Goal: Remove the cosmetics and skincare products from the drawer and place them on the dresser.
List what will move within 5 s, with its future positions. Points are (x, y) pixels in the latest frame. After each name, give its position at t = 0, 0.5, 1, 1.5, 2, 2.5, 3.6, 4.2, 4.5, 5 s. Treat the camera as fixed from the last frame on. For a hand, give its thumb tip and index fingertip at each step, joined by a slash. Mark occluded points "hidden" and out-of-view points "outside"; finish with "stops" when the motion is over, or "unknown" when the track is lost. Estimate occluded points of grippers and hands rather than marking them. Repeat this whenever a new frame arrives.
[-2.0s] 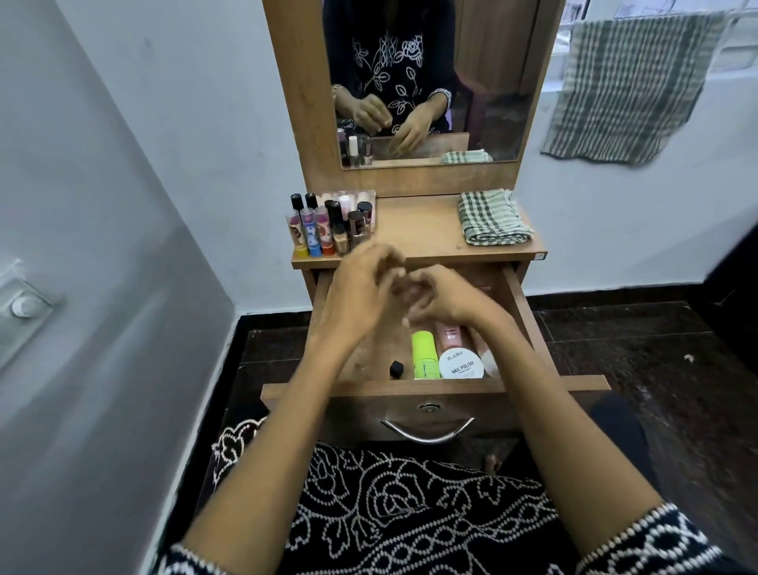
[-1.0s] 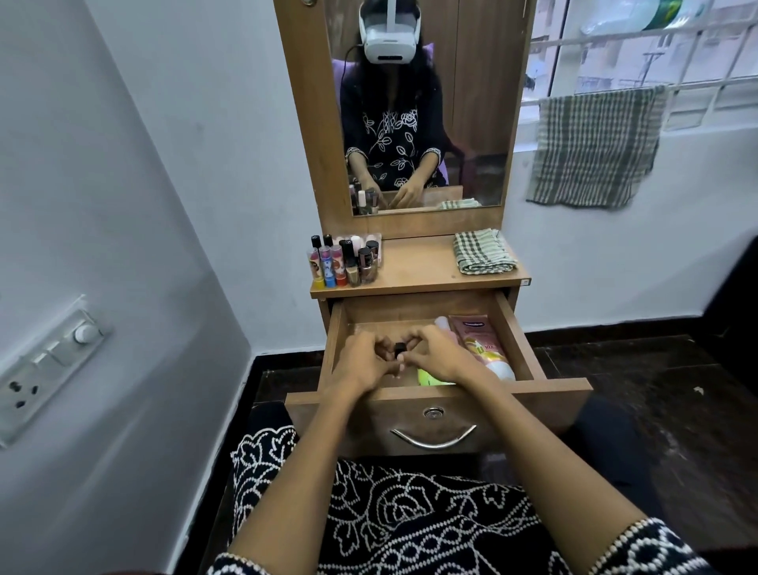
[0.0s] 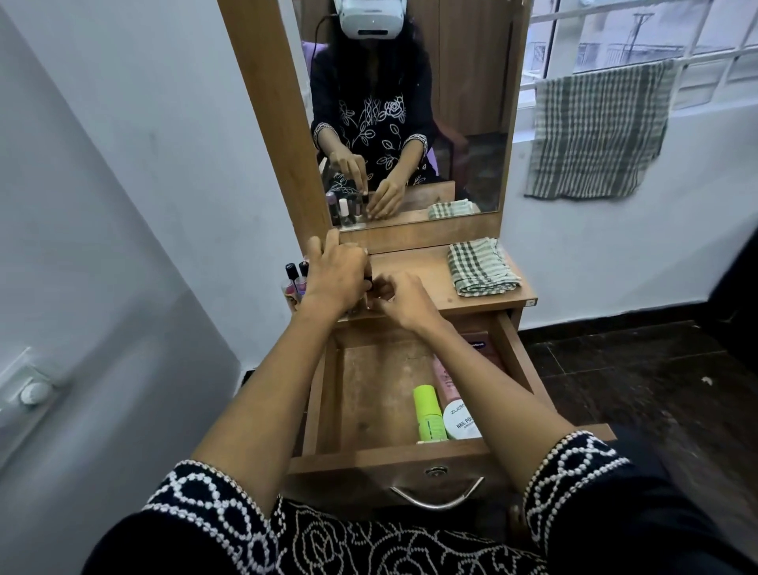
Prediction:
neon green bottle: (429, 414) (429, 414) (429, 414) (429, 414) (430, 412) (427, 412) (429, 356) (399, 223) (391, 226) (389, 240)
round white jar: (463, 420) (463, 420) (463, 420) (463, 420) (457, 422) (455, 421) (460, 336) (422, 253) (415, 255) (412, 256)
left hand: (369, 274)/(366, 269) (355, 269)/(358, 270) (415, 321)/(413, 286) (435, 439)/(416, 363) (435, 439)/(421, 379) (436, 439)/(416, 377) (454, 395)/(406, 332) (414, 265)/(391, 191) (401, 262)/(386, 208) (393, 254)/(386, 215)
right hand: (372, 301)/(370, 292) (365, 303)/(366, 291) (426, 320)/(431, 292) (447, 430)/(446, 368) (465, 403)/(457, 367) (465, 401)/(456, 361) (440, 346)/(461, 319) (409, 270)/(413, 246) (400, 268)/(403, 247) (402, 267)/(409, 253)

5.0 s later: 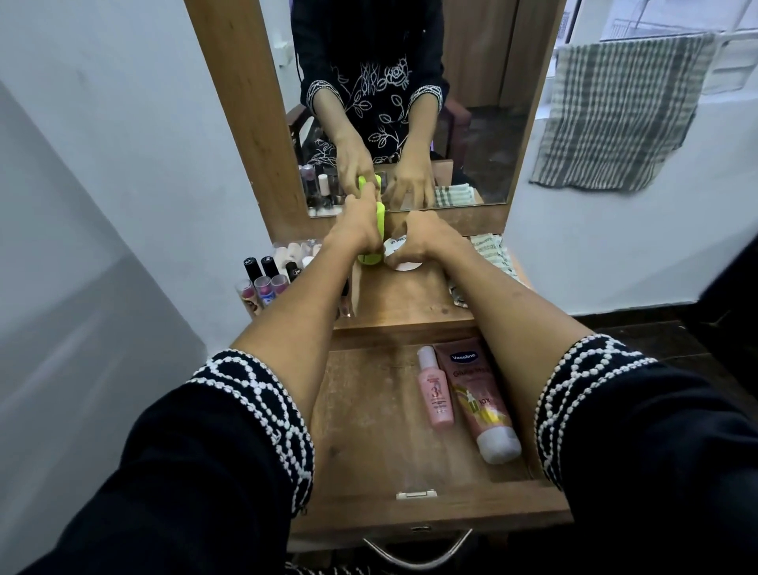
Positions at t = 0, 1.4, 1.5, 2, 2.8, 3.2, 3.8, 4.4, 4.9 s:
neon green bottle: (375, 232) (366, 246) stops
small pink bottle with white cap: (435, 388) (435, 388) (435, 388) (432, 388) (430, 392) (424, 393) (391, 261) (378, 275) (390, 249)
left hand: (379, 249)/(373, 200) (416, 369)/(414, 358) (418, 380)/(414, 369) (424, 397)/(418, 377) (427, 414)/(414, 381) (421, 421)/(412, 377) (399, 289)/(393, 290) (386, 299)/(388, 297) (378, 281)/(378, 262)
right hand: (389, 264)/(398, 246) (438, 349)/(435, 339) (442, 357)/(438, 348) (443, 398)/(446, 383) (432, 403)/(441, 386) (416, 420)/(430, 385) (382, 279)/(391, 282) (379, 290)/(386, 290) (386, 280)/(389, 261)

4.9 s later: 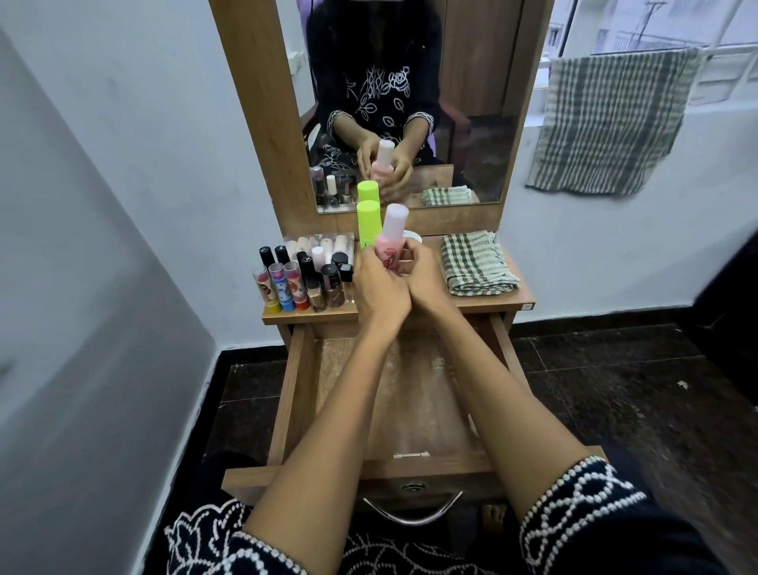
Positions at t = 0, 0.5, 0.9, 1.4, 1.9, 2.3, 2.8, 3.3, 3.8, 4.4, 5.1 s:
small pink bottle with white cap: (391, 239) (374, 241) stops
pink Vaseline lotion tube: (487, 383) (487, 383) (487, 383) (473, 376) (470, 370) (469, 374) (471, 383) (482, 371) (428, 210) (416, 225) (415, 225)
left hand: (379, 268)/(380, 252) (390, 262)/(364, 255) (429, 313)/(400, 288) (466, 380)/(463, 382) (468, 395)/(468, 390) (464, 395)/(464, 386) (445, 380)/(452, 375) (455, 362)/(459, 363) (415, 255)/(408, 239) (398, 264)/(395, 251) (422, 271)/(398, 249)
right hand: (387, 269)/(390, 252) (395, 266)/(384, 253) (462, 299)/(468, 269) (465, 371)/(474, 353) (471, 378)/(479, 366) (469, 385)/(480, 383) (448, 379)/(468, 394) (453, 375)/(469, 391) (421, 269)/(437, 229) (409, 273)/(427, 240) (444, 265)/(471, 239)

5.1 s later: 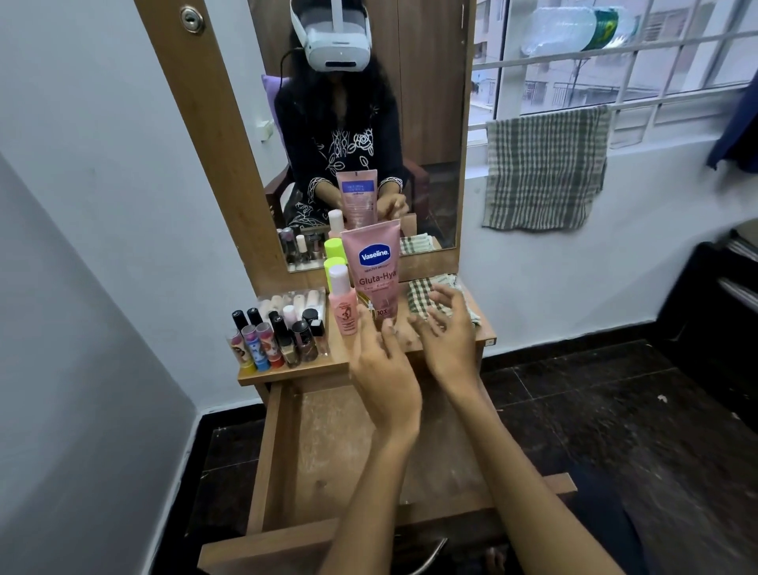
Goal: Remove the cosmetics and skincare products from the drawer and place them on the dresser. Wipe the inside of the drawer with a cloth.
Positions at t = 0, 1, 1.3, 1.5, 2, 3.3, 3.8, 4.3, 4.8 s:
small green checked cloth: (436, 298) (438, 293) (441, 295) (462, 307) (380, 411) (316, 450) (314, 449) (311, 448) (333, 473)
left hand: (384, 321)/(361, 303) (445, 319)/(433, 291) (446, 329)/(442, 310) (457, 343)/(464, 323) (367, 406)/(383, 385) (269, 427)/(271, 406) (269, 429)/(272, 406) (267, 434)/(273, 409) (270, 435)/(272, 415)
right hand: (406, 313)/(429, 286) (451, 301)/(459, 298) (452, 305)/(456, 307) (457, 323)/(459, 325) (361, 406)/(369, 405) (292, 414)/(304, 418) (299, 396)/(297, 405) (302, 399)/(301, 406) (310, 471)/(305, 468)

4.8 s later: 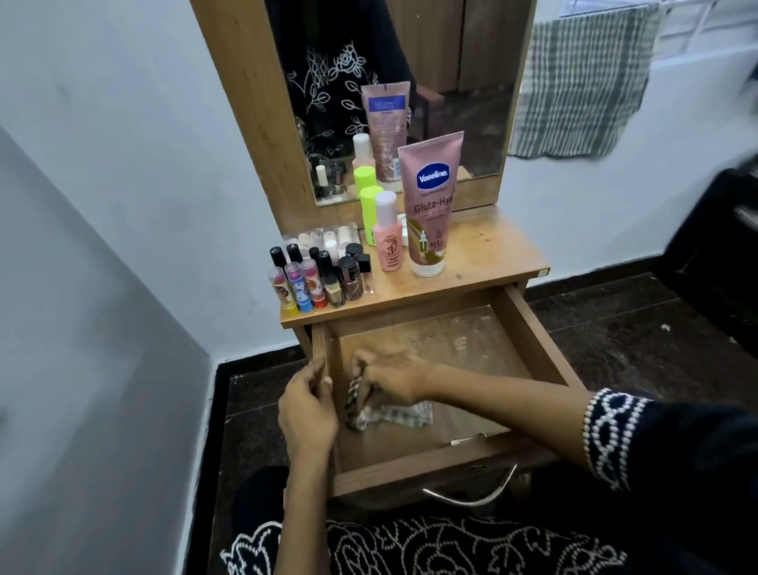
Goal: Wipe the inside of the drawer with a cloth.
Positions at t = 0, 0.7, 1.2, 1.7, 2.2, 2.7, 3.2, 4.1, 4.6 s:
small green checked cloth: (385, 409) (383, 398) (391, 411) (400, 424) (410, 435) (350, 389) (395, 404) (368, 389) (378, 382)
right hand: (363, 408)/(356, 405) (351, 385)/(347, 387) unknown

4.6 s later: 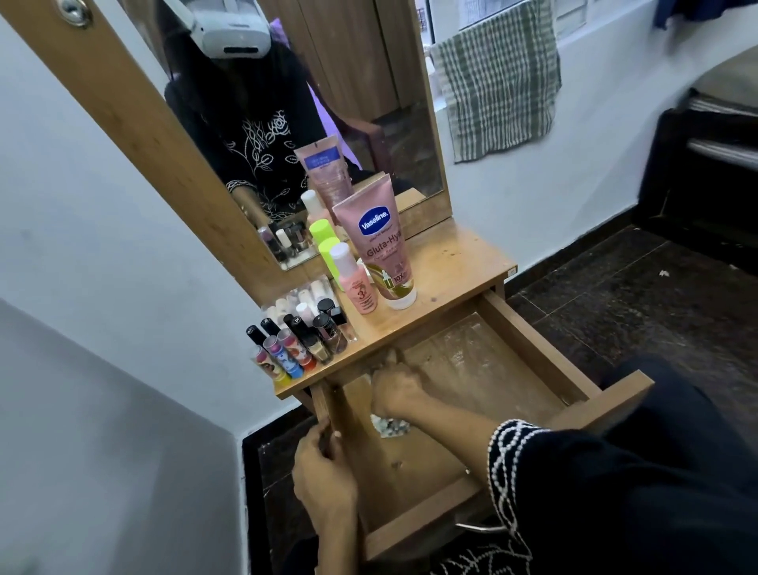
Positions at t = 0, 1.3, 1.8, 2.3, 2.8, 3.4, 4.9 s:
small green checked cloth: (388, 422) (421, 468) (416, 479) (432, 457) (421, 390) (414, 399) (449, 445)
right hand: (380, 392)/(378, 367) (432, 465)/(413, 475) (427, 475)/(411, 486) (443, 461)/(423, 462) (412, 385)/(406, 369) (414, 379)/(407, 364) (446, 440)/(427, 427)

